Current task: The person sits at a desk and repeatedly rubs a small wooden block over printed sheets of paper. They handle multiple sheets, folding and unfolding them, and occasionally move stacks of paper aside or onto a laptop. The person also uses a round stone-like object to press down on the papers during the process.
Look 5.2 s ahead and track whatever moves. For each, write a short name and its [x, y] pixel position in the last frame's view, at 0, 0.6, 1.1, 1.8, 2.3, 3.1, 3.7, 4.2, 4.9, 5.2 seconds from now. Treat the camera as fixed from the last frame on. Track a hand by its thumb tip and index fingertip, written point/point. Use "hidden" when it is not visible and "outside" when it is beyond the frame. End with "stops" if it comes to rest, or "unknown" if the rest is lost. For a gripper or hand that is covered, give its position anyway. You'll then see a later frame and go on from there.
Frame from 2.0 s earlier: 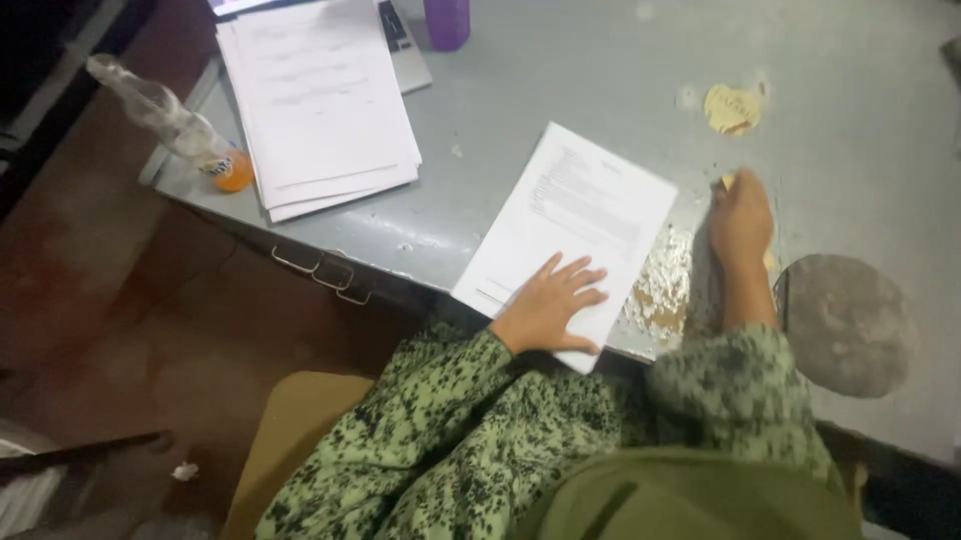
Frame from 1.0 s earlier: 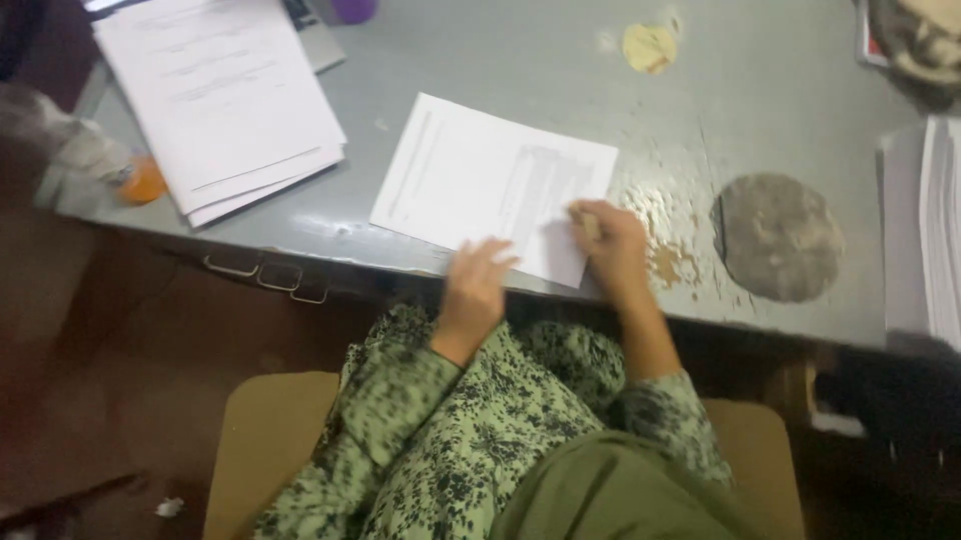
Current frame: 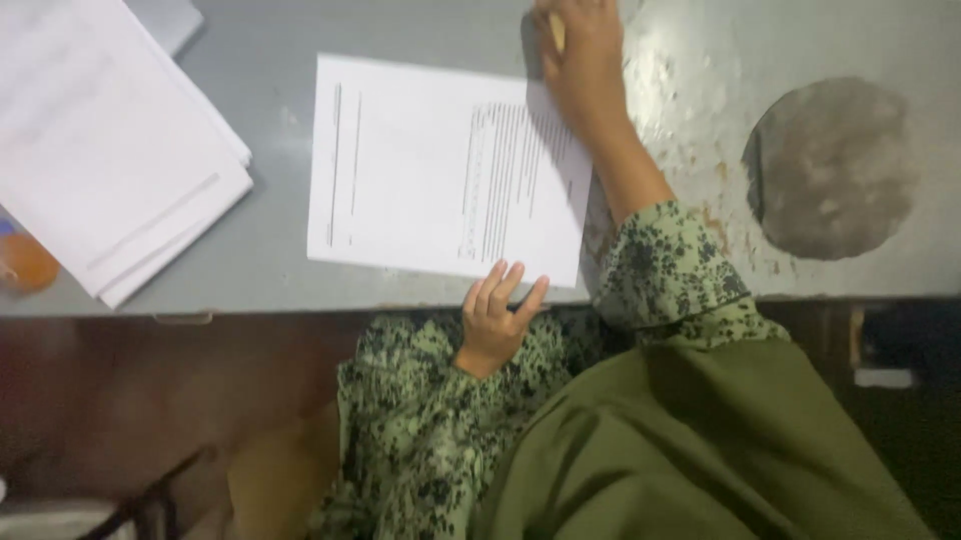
small wooden block: [545, 153] [575, 102] [670, 94] stops
printed sheet of paper: [449, 170] [444, 183] [428, 312] [229, 243] [32, 134] hidden hidden hidden hidden hidden
stack of printed papers: [102, 143] [102, 143] [102, 143] [102, 143] [92, 147] [124, 121] [182, 118] [448, 275] [473, 279] [431, 203]
left hand: [543, 289]/[546, 278] [543, 303]/[544, 285] [477, 371]/[483, 365] [61, 305]/[71, 279] [85, 280]/[62, 288] [117, 220]/[111, 225] [231, 206]/[226, 185] [479, 356]/[498, 335] [391, 319]/[354, 286] [367, 256]/[334, 245]

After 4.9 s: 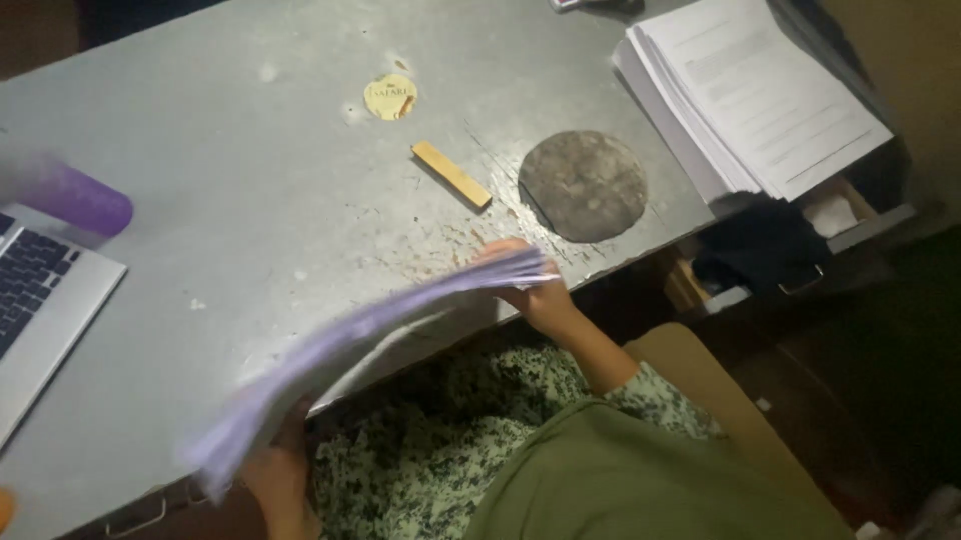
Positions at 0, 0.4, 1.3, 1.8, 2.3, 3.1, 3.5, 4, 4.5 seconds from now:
stack of printed papers: [360, 342] [337, 310] [351, 297] [343, 348] [326, 375] [389, 441] [343, 406] [299, 350] [287, 331]
thick batch of printed papers: [758, 93] [758, 93] [759, 87] [786, 86] [504, 91] hidden hidden hidden hidden
left hand: [303, 395]/[270, 384] [295, 378]/[266, 381] [314, 350]/[300, 347] [335, 360]/[299, 355] [297, 377]/[291, 368] [349, 465]/[351, 433] [315, 449]/[279, 429] [303, 387]/[213, 370] [287, 386]/[236, 402]
right hand: [484, 286]/[481, 256] [461, 283]/[458, 257] [700, 119]/[724, 136] [744, 111]/[760, 106] [626, 215]/[612, 140] [566, 312]/[538, 355] [484, 351]/[488, 319] [488, 298]/[491, 174] [449, 274]/[464, 245]

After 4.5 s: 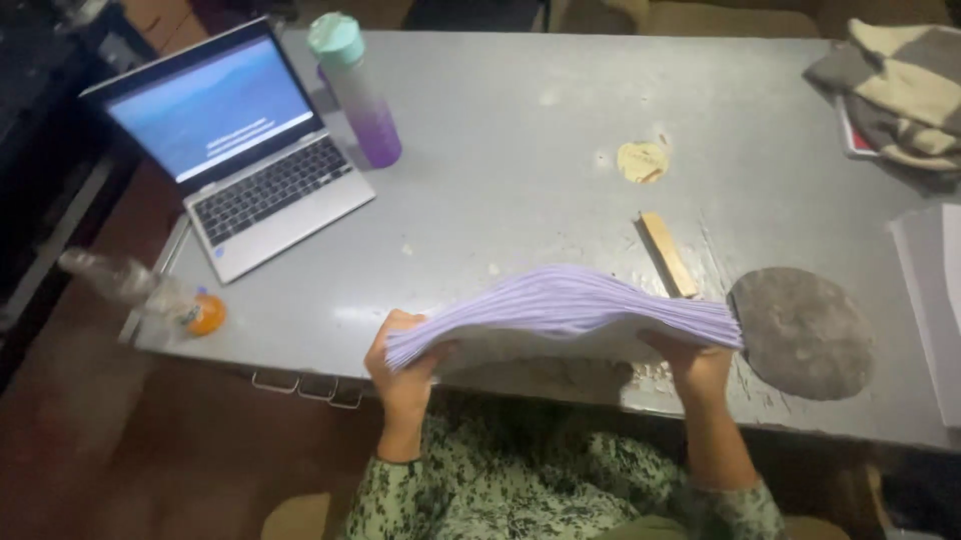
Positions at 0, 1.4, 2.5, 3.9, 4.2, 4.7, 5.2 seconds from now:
small wooden block: [668, 255] [579, 265] [679, 251] [415, 301] [502, 212] [464, 339] [633, 272]
stack of printed papers: [559, 312] [517, 316] [518, 317] [515, 311] [507, 308] [519, 312] [508, 299]
left hand: [469, 343]/[429, 334] [475, 386]/[458, 386] [457, 392]/[457, 397] [454, 400]/[448, 394] [447, 398]/[449, 386] [448, 407]/[444, 399] [449, 393]/[440, 386]
right hand: [635, 328]/[661, 311] [581, 288]/[567, 265] [678, 266]/[670, 238] [427, 324]/[406, 300] [512, 229]/[493, 207] [472, 369]/[456, 333] [627, 286]/[622, 266]

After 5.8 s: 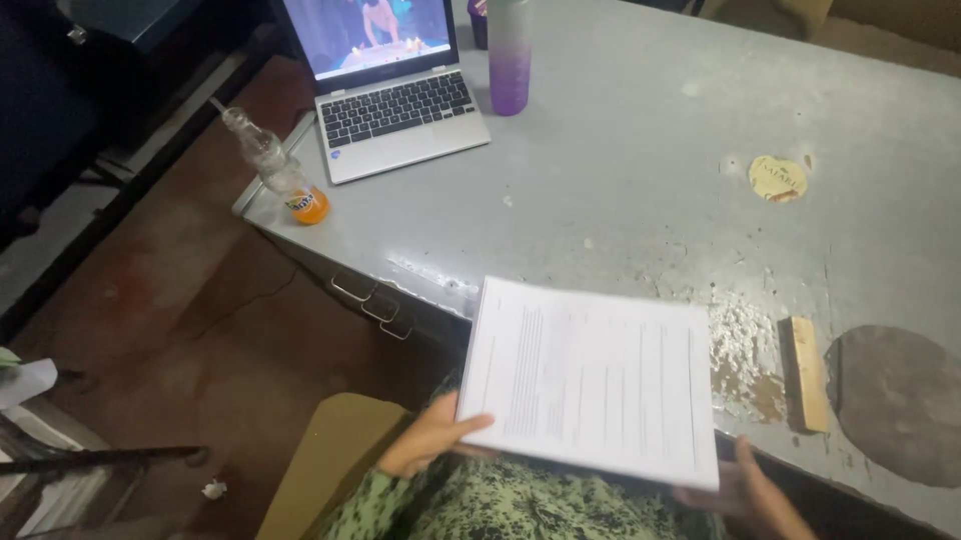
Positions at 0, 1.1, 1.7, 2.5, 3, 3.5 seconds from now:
stack of printed papers: [589, 381] [586, 308] [606, 407] outside outside outside
left hand: [497, 424]/[501, 396] [494, 329]/[480, 296] [522, 361]/[506, 364] [643, 303]/[656, 320] [667, 317]/[677, 334] [668, 319]/[678, 327]
right hand: [742, 438]/[680, 465] [675, 361]/[728, 299] [698, 468]/[707, 446] outside outside outside

